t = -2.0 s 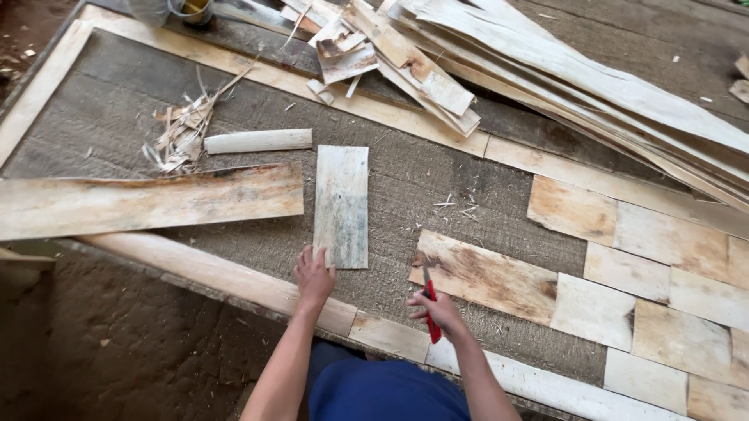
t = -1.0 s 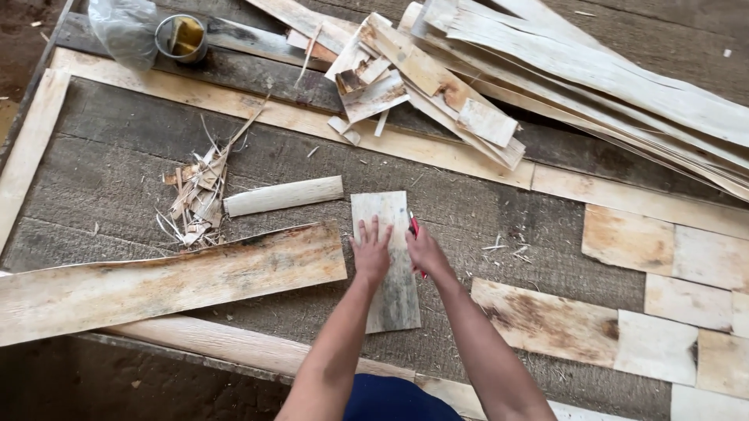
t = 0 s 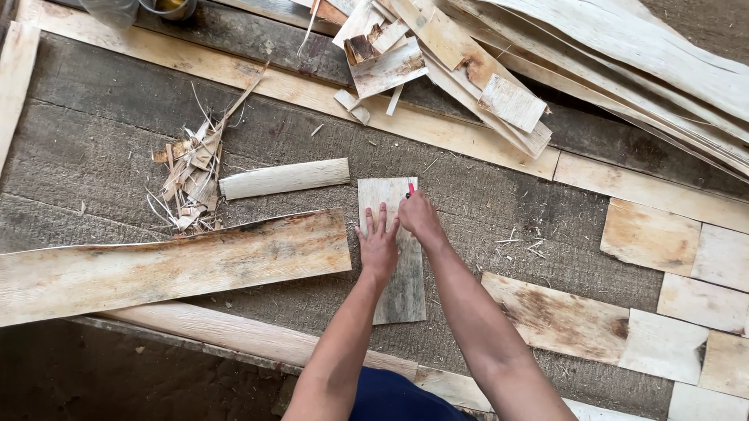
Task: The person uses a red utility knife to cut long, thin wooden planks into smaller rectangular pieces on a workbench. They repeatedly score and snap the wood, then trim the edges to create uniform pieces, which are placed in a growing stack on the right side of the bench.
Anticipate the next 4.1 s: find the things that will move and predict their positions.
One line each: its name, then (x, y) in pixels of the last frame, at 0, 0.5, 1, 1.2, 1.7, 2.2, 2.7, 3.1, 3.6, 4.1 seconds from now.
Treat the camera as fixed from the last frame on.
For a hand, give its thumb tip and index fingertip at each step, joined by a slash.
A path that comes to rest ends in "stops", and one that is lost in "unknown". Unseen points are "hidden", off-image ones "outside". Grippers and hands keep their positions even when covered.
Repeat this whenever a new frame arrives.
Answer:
red utility knife: (412, 192) (408, 192) (409, 196) (408, 202) (410, 217) (410, 230) (410, 232) (411, 244) (412, 251) (412, 264)
left hand: (399, 255)/(398, 221) (399, 253)/(398, 220) (398, 254)/(396, 217) (395, 254)/(394, 216) (391, 248)/(396, 215) (395, 244)/(395, 214) (387, 261)/(396, 229) (388, 260)/(396, 226) (390, 272)/(399, 240) (391, 274)/(397, 241)
right hand: (401, 203)/(411, 206) (396, 205)/(409, 206) (395, 214)/(406, 212) (393, 219)/(410, 215) (397, 231)/(410, 230) (399, 248)/(411, 245) (399, 252)/(410, 249) (400, 263)/(409, 261) (399, 267)/(409, 266) (401, 282)/(412, 280)

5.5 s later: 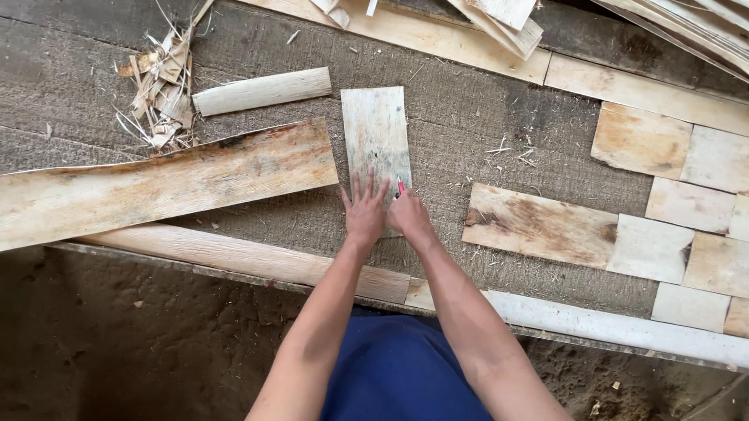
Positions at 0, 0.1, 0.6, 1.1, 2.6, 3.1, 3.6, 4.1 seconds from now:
red utility knife: (401, 189) (401, 188) (402, 201) (402, 207) (408, 243) (412, 264) (430, 220) (392, 256)
narrow gray-stained wood strip: hidden hidden hidden hidden (409, 169) (409, 169) (412, 171) (354, 183)
left hand: (385, 213)/(389, 181) (386, 218)/(389, 185) (387, 215)/(388, 184) (388, 228)/(388, 197) (394, 226)/(390, 196) (395, 228)/(387, 198) (356, 248)/(356, 239) (368, 226)/(369, 220)
right hand: (386, 206)/(399, 206) (387, 208)/(400, 207) (386, 220)/(402, 219) (388, 225)/(402, 222) (399, 256)/(409, 254) (396, 278)/(404, 281) (406, 238)/(423, 237) (368, 271)/(380, 270)

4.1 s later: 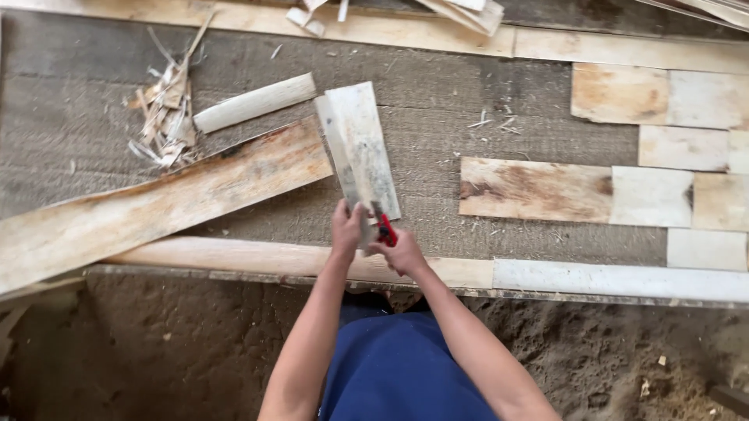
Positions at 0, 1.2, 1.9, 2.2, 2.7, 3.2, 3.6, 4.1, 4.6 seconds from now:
red utility knife: (386, 229) (411, 212) (520, 201) (589, 194) (644, 180) (663, 162) (666, 153) stops
rectangular wood veneer piece with gray stains: (365, 152) (364, 153) (414, 115) (483, 141) (541, 160) (561, 146) (567, 142) stops
narrow gray-stained wood strip: (343, 171) (257, 164) stops
left hand: (360, 206)/(361, 201) (349, 206)/(357, 187) (387, 118)/(384, 130) (450, 138)/(428, 134) (488, 168)/(470, 149) (505, 158)/(491, 139) (514, 157)/(500, 138) (513, 153)/(502, 133) (507, 153)/(499, 136)
right hand: (365, 246)/(376, 245) (395, 216)/(401, 217) (504, 194)/(505, 196) (568, 186)/(569, 184) (624, 179)/(626, 172) (646, 161)/(646, 157) (650, 153)/(648, 149) stops

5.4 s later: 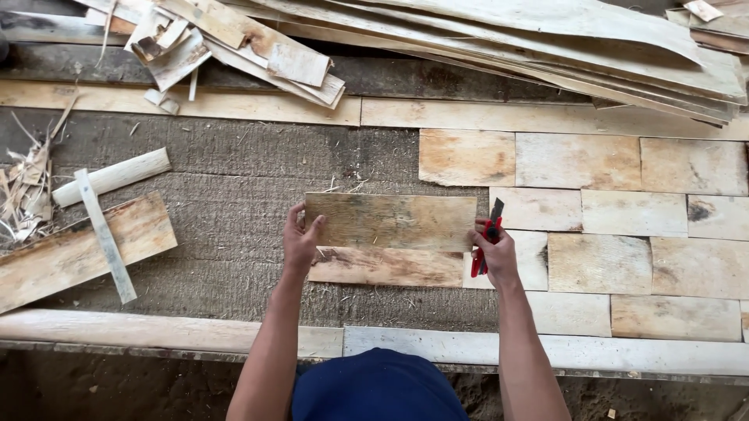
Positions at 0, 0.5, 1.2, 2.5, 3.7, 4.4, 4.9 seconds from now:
red utility knife: (488, 235) (383, 277) (287, 287) (267, 257) (247, 176) (220, 167) (218, 161)
rectangular wood veneer piece with gray stains: (391, 222) (297, 218) (233, 231) (213, 213) (215, 209) stops
left hand: (320, 220)/(307, 206) (297, 222)/(292, 213) (208, 234)/(215, 224) (231, 244)/(226, 215) (234, 247)/(225, 207) stops
right hand: (467, 231)/(476, 223) (366, 275)/(367, 271) (265, 294)/(273, 285) (253, 248)/(259, 253) (235, 183)/(250, 189) (207, 174)/(228, 181) (205, 169)/(228, 178)

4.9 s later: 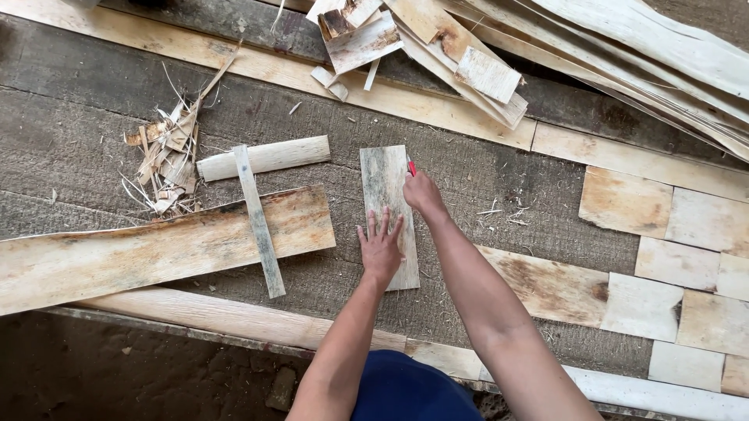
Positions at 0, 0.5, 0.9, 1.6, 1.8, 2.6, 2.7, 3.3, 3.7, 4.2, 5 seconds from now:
red utility knife: (412, 171) (412, 184) (413, 200) (417, 226) (419, 232) (420, 246) (420, 252) (421, 259) (423, 275) (426, 290) (435, 272)
left hand: (404, 259)/(401, 218) (403, 255)/(402, 220) (404, 257)/(403, 221) (402, 256)/(402, 220) (403, 255)/(402, 220) (402, 258)/(403, 228) (403, 258)/(404, 228) (404, 268)/(404, 237) (404, 267)/(404, 236) (405, 268)/(405, 237) (406, 277)/(408, 246)
right hand: (404, 179)/(410, 188) (402, 198)/(408, 208) (402, 215)/(407, 222) (407, 244)/(412, 250) (408, 248)/(412, 256) (410, 261)/(413, 269) (411, 268)/(414, 276) (411, 277)/(415, 283) (413, 291)/(418, 295) (416, 307)/(419, 313) (424, 281)/(427, 283)

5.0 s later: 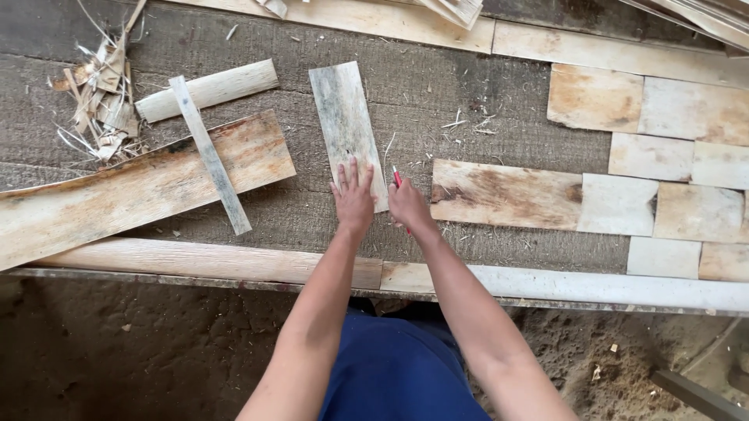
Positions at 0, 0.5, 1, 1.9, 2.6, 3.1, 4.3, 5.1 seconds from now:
red utility knife: (398, 182) (383, 156) (385, 173) (394, 212) (398, 227) (413, 237) (391, 205) (386, 210)
rectangular wood veneer piece with gray stains: (349, 139) (351, 140) (349, 137) (350, 137) (353, 137) (352, 143) (335, 114) (351, 152)
left hand: (375, 199)/(373, 167) (377, 202)/(374, 169) (374, 198)/(375, 168) (376, 198)/(374, 167) (378, 199)/(375, 167) (322, 203)/(328, 195) (350, 185)/(351, 182) (340, 203)/(320, 189)
right hand: (386, 191)/(393, 197) (371, 170)/(382, 176) (371, 192)/(381, 195) (383, 223)/(394, 228) (389, 238)/(398, 245) (395, 254)/(407, 255) (374, 204)/(380, 202) (372, 217)/(376, 210)

